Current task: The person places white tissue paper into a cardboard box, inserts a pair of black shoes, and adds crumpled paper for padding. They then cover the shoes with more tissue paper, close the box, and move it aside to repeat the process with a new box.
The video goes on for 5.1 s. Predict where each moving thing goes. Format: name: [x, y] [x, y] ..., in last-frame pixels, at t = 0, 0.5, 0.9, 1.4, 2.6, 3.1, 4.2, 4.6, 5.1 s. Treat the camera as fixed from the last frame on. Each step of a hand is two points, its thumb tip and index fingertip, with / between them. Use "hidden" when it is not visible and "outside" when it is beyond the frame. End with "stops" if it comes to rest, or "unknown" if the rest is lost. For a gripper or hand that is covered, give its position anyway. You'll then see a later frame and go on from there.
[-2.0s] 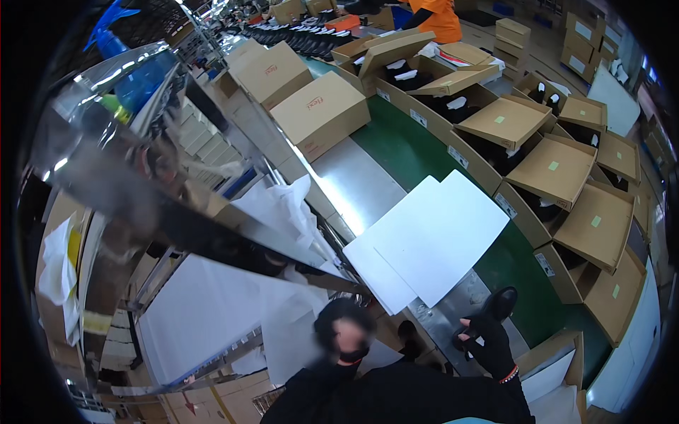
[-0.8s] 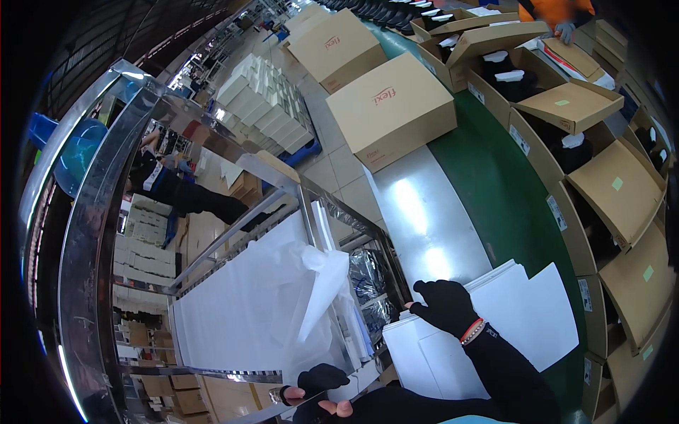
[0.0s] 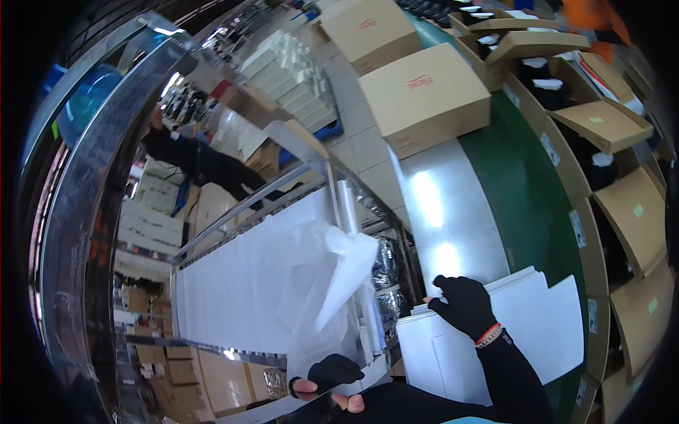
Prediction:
black ankle boot: [509, 420] [509, 420] [509, 420] [509, 420] [509, 420] [509, 420] outside outside outside
left hand: [364, 401]/[312, 378] [367, 402]/[351, 381] [369, 395]/[319, 380] [369, 395]/[321, 379] [364, 338]/[332, 319] outside outside outside outside
right hand: [429, 299]/[440, 288] [430, 300]/[443, 289] [430, 299]/[441, 287] [430, 299]/[439, 283] [446, 405]/[451, 399] outside unknown

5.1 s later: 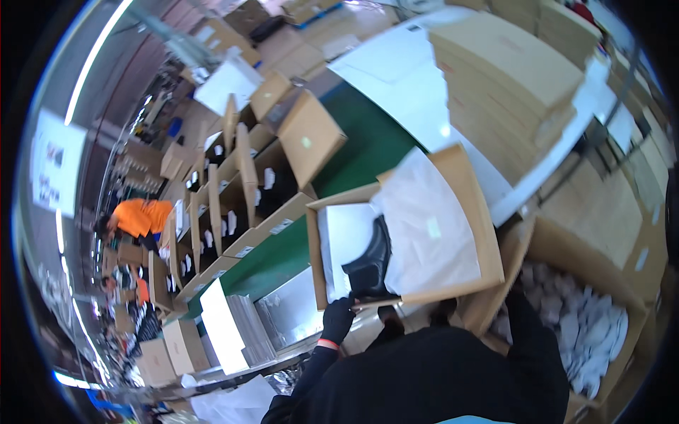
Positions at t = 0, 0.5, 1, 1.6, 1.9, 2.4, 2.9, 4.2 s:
cardboard shoe box: [401, 242] [394, 251] [394, 251] [399, 253] [393, 256] stops
black ankle boot: [371, 263] [365, 262] [354, 277] [354, 277] [354, 277] [354, 277] hidden hidden
white tissue paper sheet: [426, 228] [426, 228] [426, 228] [426, 228] [426, 228] [417, 234] [331, 263] [339, 271]
crumpled white paper wad: hidden [568, 242] [355, 300] [368, 216] [367, 218] [350, 221] hidden hidden
left hand: [355, 316]/[355, 303] [368, 304]/[353, 266] [368, 322]/[351, 270] [369, 220]/[370, 204] [369, 227]/[369, 211] [281, 264]/[293, 254] [309, 281]/[290, 251] [308, 257]/[304, 241]
right hand: [494, 280]/[499, 262] [580, 237]/[582, 230] [373, 296]/[376, 287] [456, 279]/[469, 274] [455, 267]/[473, 248] [440, 239]/[460, 224] [329, 324]/[339, 309] [375, 315]/[367, 286]

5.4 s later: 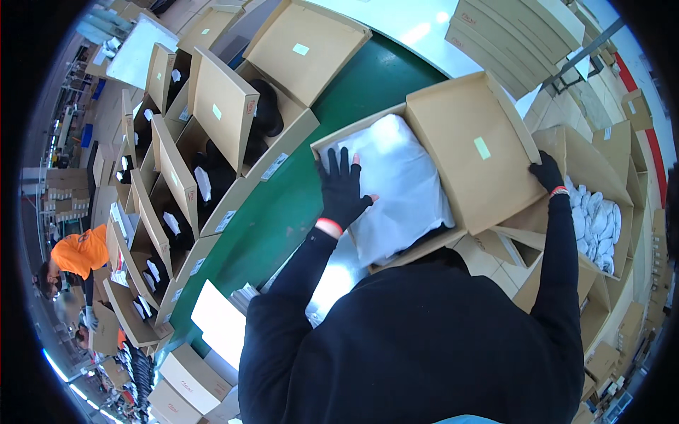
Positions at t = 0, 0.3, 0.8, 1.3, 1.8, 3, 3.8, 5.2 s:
cardboard shoe box: [426, 170] [390, 167] [396, 186] [454, 113] outside outside stops
white tissue paper sheet: [395, 191] [370, 190] hidden hidden hidden hidden hidden hidden
cardboard shoe box: [289, 85] [289, 85] [289, 85] [289, 85] [289, 85] [388, 160] [407, 163] [375, 229]
black ankle boot: hidden hidden hidden hidden hidden [319, 183] [339, 166] [289, 303]
black ankle boot: hidden hidden hidden hidden hidden [351, 163] [372, 167] [305, 271]
left hand: [372, 192]/[351, 154] [260, 181]/[271, 169] [319, 183]/[314, 177] [327, 169]/[315, 136] [359, 180]/[335, 159] [349, 226]/[338, 216] [360, 183]/[338, 169] outside
right hand: [530, 159]/[538, 145] [480, 190]/[476, 151] [446, 214]/[462, 196] [535, 168]/[511, 153] [595, 19]/[587, 11] [422, 226]/[403, 207] [406, 240]/[386, 235] [355, 272]/[333, 269]

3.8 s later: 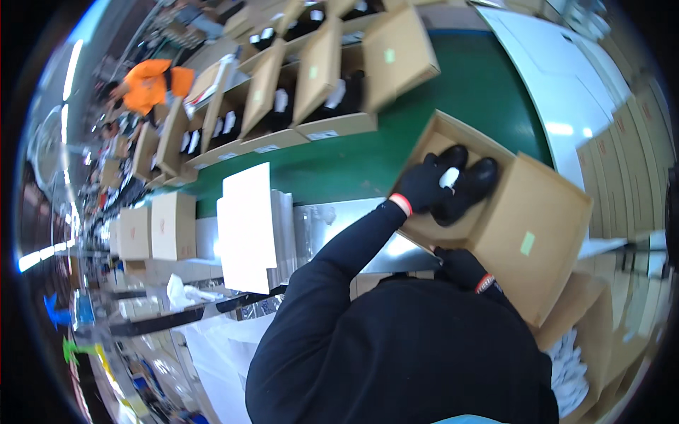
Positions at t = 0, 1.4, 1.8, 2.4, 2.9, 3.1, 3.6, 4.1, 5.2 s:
cardboard shoe box: [490, 212] [483, 194] [500, 217] stops
black ankle boot: [446, 170] [317, 230] stops
black ankle boot: [467, 191] [350, 221] stops
white tissue paper sheet: hidden [248, 330] [267, 309] [225, 294] [341, 171] [341, 169] [459, 135] [497, 71] [484, 205]
left hand: [450, 194]/[443, 171] [190, 313]/[194, 311] [211, 294]/[204, 295] [300, 357]/[301, 308] [315, 231]/[281, 179] [241, 197]/[240, 168] [317, 184]/[318, 179] [287, 114]/[284, 110] [404, 225]/[403, 215]
right hand: [441, 265]/[431, 248] [394, 249]/[380, 233] [401, 243]/[389, 227] [299, 269]/[234, 215] [410, 109]/[406, 67] [507, 121]/[500, 97] [611, 189]/[611, 183] [659, 179]/[666, 162] [532, 219]/[547, 185]

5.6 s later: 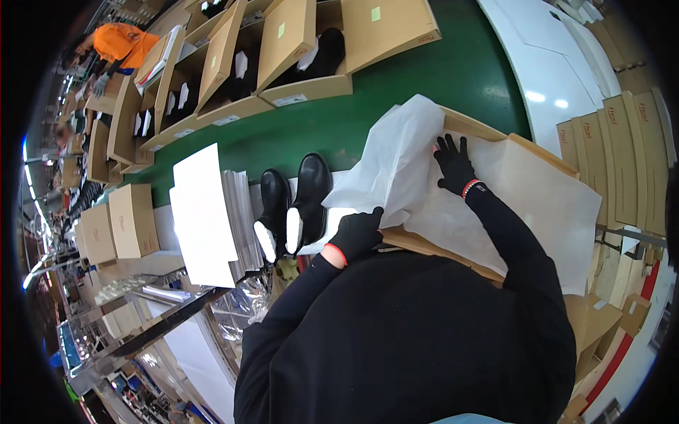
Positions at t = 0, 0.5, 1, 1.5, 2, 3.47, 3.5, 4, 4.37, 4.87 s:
black ankle boot: [273, 212] [273, 212] [233, 241] [416, 208] [443, 174] [428, 160] stops
white tissue paper sheet: [467, 196] [451, 176] [439, 185] [439, 185] [491, 193] [499, 194] stops
crumpled white paper wad: hidden hidden hidden hidden hidden hidden hidden [531, 342] [518, 320] [378, 197]
crumpled white paper wad: hidden hidden hidden hidden hidden hidden hidden [554, 337] [507, 277] [268, 136]
left hand: [379, 234]/[378, 214] [275, 259]/[257, 235] [202, 238]/[198, 233] [371, 181]/[363, 165] [384, 214]/[387, 187] [465, 276]/[478, 259] [467, 277]/[480, 260] [476, 284]/[485, 267] [459, 303]/[470, 238] [355, 233]/[345, 189]
right hand: [441, 186]/[437, 148] [436, 219]/[432, 172] [431, 198]/[434, 158] [435, 217]/[428, 191] [455, 168]/[447, 167] [539, 359]/[545, 369] [539, 357]/[546, 366] [544, 335]/[554, 330] [535, 314]/[545, 283] [397, 188]/[387, 183]

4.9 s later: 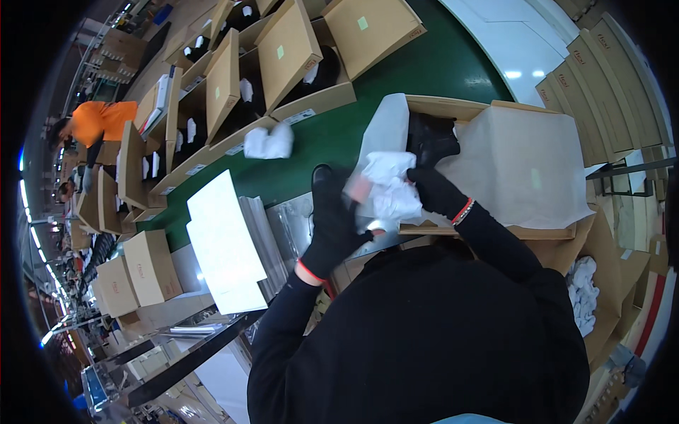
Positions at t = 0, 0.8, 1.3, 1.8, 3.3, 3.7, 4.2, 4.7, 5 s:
black ankle boot: [430, 141] [430, 141] [417, 147] [442, 133] hidden hidden hidden hidden hidden
black ankle boot: [321, 185] [321, 185] [321, 185] [321, 185] [321, 185] [321, 185] [327, 210] [466, 182] [465, 187]
white tissue paper sheet: [499, 170] [499, 170] [499, 170] [474, 178] [519, 168] stops
crumpled white paper wad: [388, 187] [428, 193] [419, 214] hidden hidden hidden hidden hidden hidden
white card divider sheet: [226, 231] [226, 231] [226, 231] [226, 231] [324, 154] [461, 163] [453, 138] stops
left hand: [375, 220]/[357, 174] [427, 216]/[427, 173] [408, 210]/[412, 204] [423, 191]/[428, 170] [272, 188]/[244, 175] [437, 175]/[423, 144] [330, 230]/[316, 198] [465, 189]/[453, 163] [392, 149]/[390, 136]
right hand: [404, 174]/[394, 172] [448, 181]/[433, 179] [435, 174]/[422, 142] [485, 152]/[479, 123] [497, 193]/[503, 159] [508, 227]/[524, 187] [511, 233]/[529, 188] [516, 234]/[533, 189] [521, 236]/[538, 206]

